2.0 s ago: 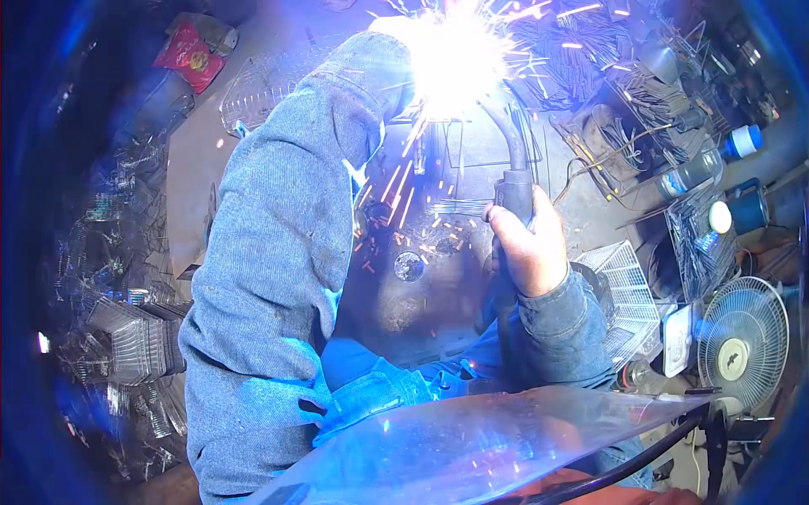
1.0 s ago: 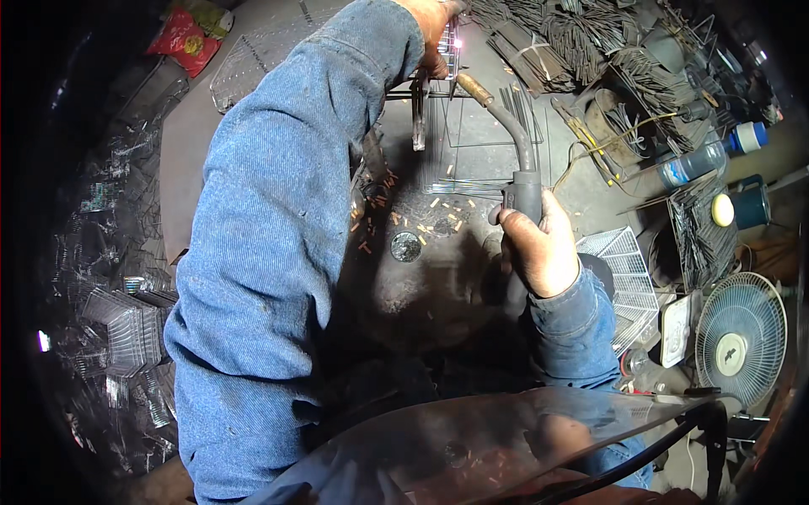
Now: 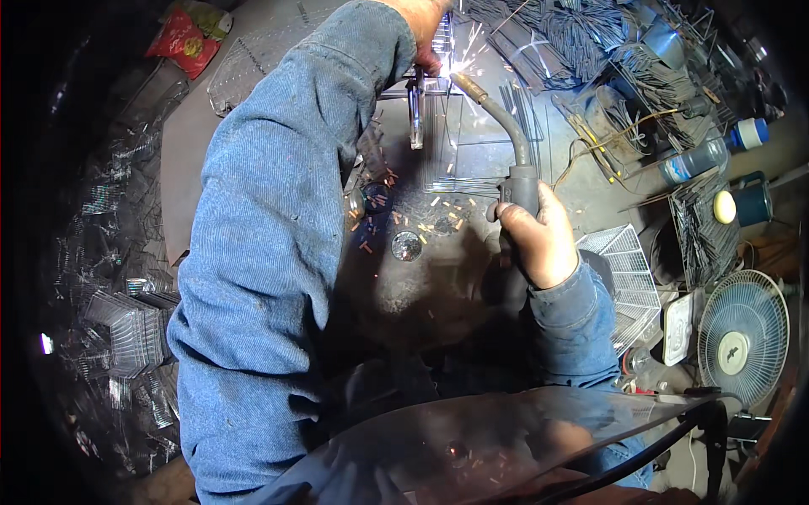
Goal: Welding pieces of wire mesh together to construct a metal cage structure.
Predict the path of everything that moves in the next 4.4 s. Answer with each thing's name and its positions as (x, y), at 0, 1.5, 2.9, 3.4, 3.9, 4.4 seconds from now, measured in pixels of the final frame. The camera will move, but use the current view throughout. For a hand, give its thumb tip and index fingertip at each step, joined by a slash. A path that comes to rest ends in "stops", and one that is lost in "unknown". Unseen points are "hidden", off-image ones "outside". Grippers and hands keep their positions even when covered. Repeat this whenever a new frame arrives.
welding torch: (522, 178) hidden (431, 312) stops
long bent wire mesh panel: hidden hidden (159, 158) (309, 38) (329, 59) (308, 57)
rotating metal rod jig: (415, 104) (415, 104) (415, 104) (415, 104) (415, 104) (293, 139)
right hand: (507, 207)/(504, 195) (505, 148)/(498, 144) (430, 273)/(433, 246) (466, 4)/(465, 15) (473, 15)/(479, 24) (349, 164)/(364, 140)

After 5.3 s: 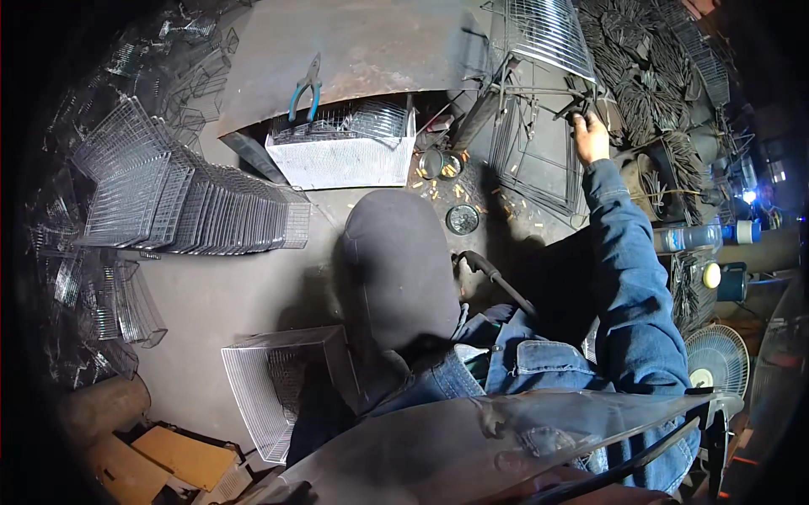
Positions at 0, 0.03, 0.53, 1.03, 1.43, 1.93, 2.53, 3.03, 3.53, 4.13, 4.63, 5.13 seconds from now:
welding torch: (496, 276) (496, 276) (496, 276) (496, 276) (496, 276) (496, 276) hidden hidden (472, 267) (674, 173) (657, 184) (656, 184)
small hexagonal mesh end panel: hidden hidden hidden hidden (315, 213) (544, 57) (525, 89) (521, 90) (535, 86) (531, 88) (528, 89) (519, 90)
rotating metal rod jig: (531, 91) (529, 90) (530, 87) (515, 88) (541, 101) (540, 91) (518, 115) stops
left hand: (284, 375)/(279, 377) (284, 375)/(278, 377) (269, 366)/(261, 364) (218, 372)/(214, 373) (280, 223)/(281, 214) (571, 55)/(543, 13) (546, 106)/(563, 57) stops
right hand: (576, 114)/(578, 112) (577, 114)/(578, 112) (577, 110)/(580, 110) (575, 107)/(587, 101) (529, 163)/(527, 136) (569, 126)/(565, 130) (540, 123)/(538, 128) (531, 123)/(529, 128) (457, 278)/(458, 269) (646, 204)/(633, 191) (621, 232)/(613, 199) (619, 231)/(613, 202)

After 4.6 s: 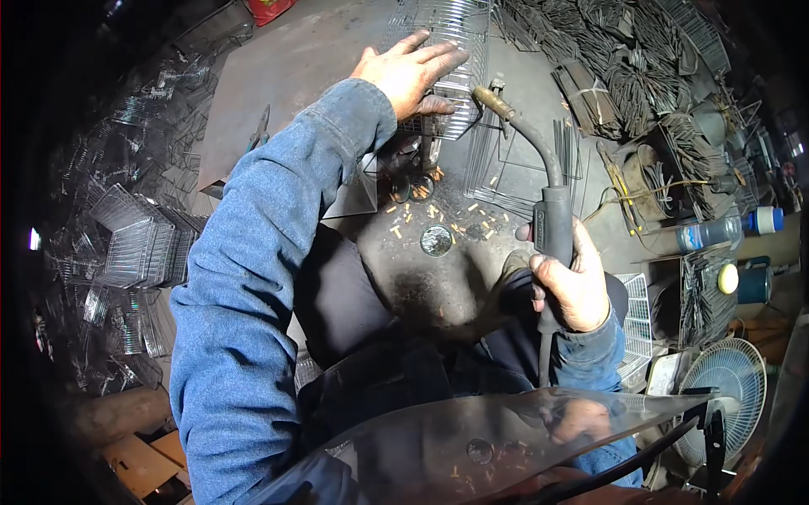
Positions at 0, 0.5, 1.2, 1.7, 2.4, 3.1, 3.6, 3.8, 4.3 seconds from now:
welding torch: (556, 202) (551, 203) (585, 199) (568, 208) (561, 209) (558, 209) (603, 197) (612, 150) (572, 151)
long bent wire mesh panel: (449, 28) (448, 22) (453, 31) (449, 31) (439, 23) (437, 29) (453, 26) (427, 10) (412, 28)
small hexagonal mesh end panel: (449, 104) (448, 106) (453, 105) (452, 104) (443, 102) (439, 110) (462, 102) (479, 99) (336, 38)
rotating metal rod jig: (435, 136) (435, 136) (435, 136) (435, 136) (435, 136) (448, 129) (458, 123) (465, 96) (486, 81)
left hand: (450, 113)/(464, 55) (430, 113)/(447, 66) (451, 115)/(465, 54) (448, 112)/(462, 51) (447, 112)/(459, 52) (439, 113)/(453, 52) (463, 120)/(474, 50) (437, 121)/(513, 66) (525, 74)/(537, 40)
right hand: (539, 263)/(541, 219) (536, 262)/(537, 224) (575, 247)/(569, 212) (557, 257)/(553, 229) (552, 257)/(547, 224) (553, 257)/(543, 227) (598, 239)/(589, 204) (606, 181)/(593, 156) (556, 176)/(557, 162)

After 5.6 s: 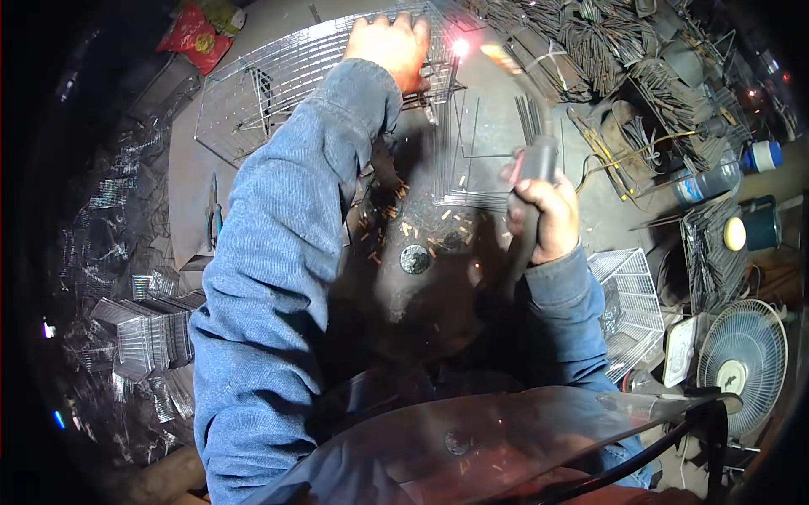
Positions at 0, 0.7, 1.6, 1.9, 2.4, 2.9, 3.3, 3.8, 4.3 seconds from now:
welding torch: (541, 151) (505, 171) (496, 169) (494, 217) (437, 334) stops
long bent wire mesh panel: (310, 69) (315, 68) (282, 79) (304, 73) (339, 79) (322, 90) (353, 77) (353, 68) (338, 84)
small hexagonal mesh end panel: hidden hidden hidden hidden hidden hidden hidden (582, 321) (607, 209)
rotating metal rod jig: (404, 101) (404, 101) (404, 101) (404, 101) (404, 101) (404, 101) (404, 101) (365, 111) (359, 137)
left hand: (423, 76)/(422, 20) (427, 76)/(428, 14) (425, 75)/(416, 25) (428, 73)/(417, 24) (280, 70)/(276, 58) (287, 87)/(277, 66) (324, 79)/(312, 52) (331, 91)/(307, 60) (421, 207)/(459, 138)
right hand: (530, 183)/(521, 162) (499, 195)/(488, 180) (482, 196)/(479, 182) (490, 251)/(500, 229) (608, 317)/(624, 325) (562, 322)/(586, 321) (566, 331)/(582, 328) (585, 339)/(590, 334) (665, 257)/(665, 222)

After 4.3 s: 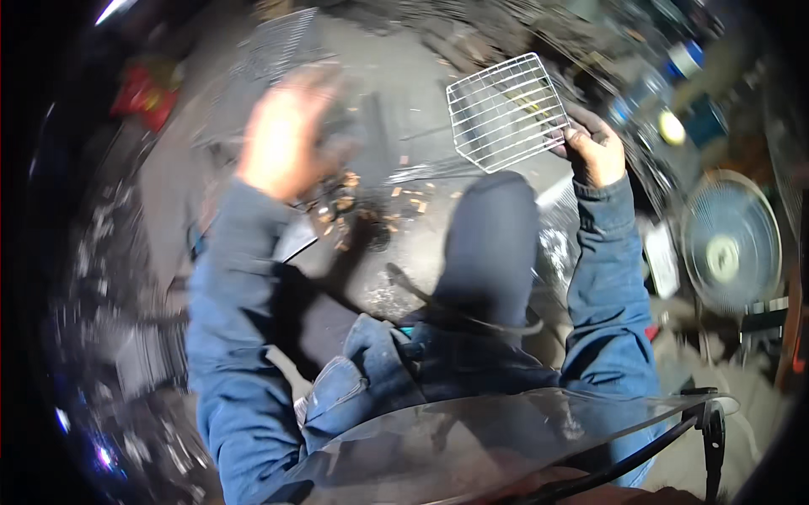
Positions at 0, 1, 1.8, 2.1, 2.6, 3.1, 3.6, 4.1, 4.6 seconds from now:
welding torch: (417, 293) (417, 293) (417, 293) (417, 293) (358, 213) (406, 190) (400, 187) (399, 188) (394, 169)
long bent wire mesh panel: (272, 63) (256, 85) (261, 68) (262, 66) (264, 83) (276, 86) (267, 89) (272, 77) (268, 68)
small hexagonal mesh end panel: (508, 112) (284, 134) (292, 133) (278, 143) stops
rotating metal rod jig: (296, 119) (295, 160) (295, 160) (286, 168) (277, 170) (272, 160) stops
left hand: (346, 140)/(355, 76) (246, 150)/(245, 112) (305, 130)/(284, 77) (287, 143)/(271, 86) (272, 144)/(261, 88) (274, 147)/(264, 89) (272, 151)/(262, 89) (274, 151)/(262, 92) (274, 138)/(267, 90)
right hand: (575, 130)/(568, 108) (333, 106)/(339, 98) (327, 123)/(334, 117) (372, 229)/(382, 219) (349, 214)/(341, 200) (429, 220)/(407, 213) (421, 217)/(400, 213) (417, 229)/(401, 214) (412, 218)/(398, 205)

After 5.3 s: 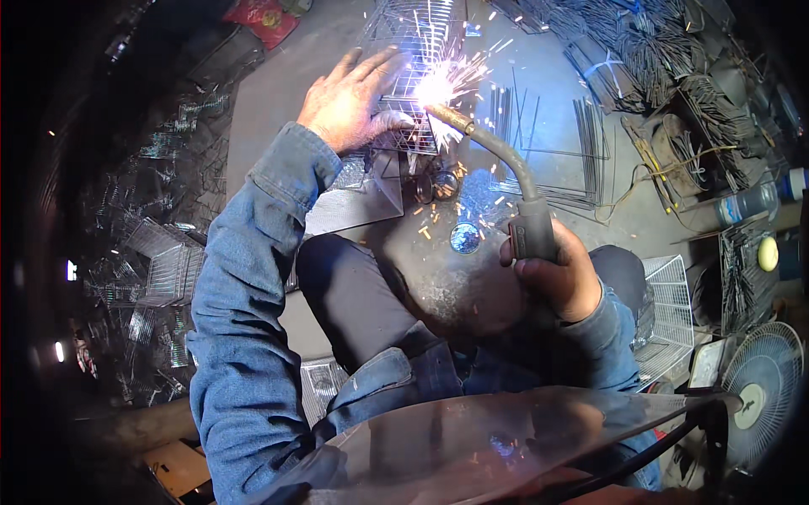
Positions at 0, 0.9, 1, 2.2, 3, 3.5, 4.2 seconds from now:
welding torch: (532, 213) (584, 127) (586, 128) (588, 127) (595, 146) stops
long bent wire mesh panel: (415, 33) (358, 30) stops
small hexagonal mesh end panel: (407, 122) (521, 43) (523, 44) (525, 44) (516, 34) stops
left hand: (407, 125)/(406, 57) (495, 58)/(537, 14) (496, 58)/(538, 15) (510, 39)/(496, 18) (494, 45)/(500, 11) (486, 32)/(503, 7) (495, 45)/(503, 9)
right hand: (530, 269)/(518, 236) (563, 165)/(562, 149) (562, 167)/(561, 153) (562, 163)/(563, 149) (579, 186)/(572, 165) (579, 184)/(574, 174) (587, 185)/(579, 170)

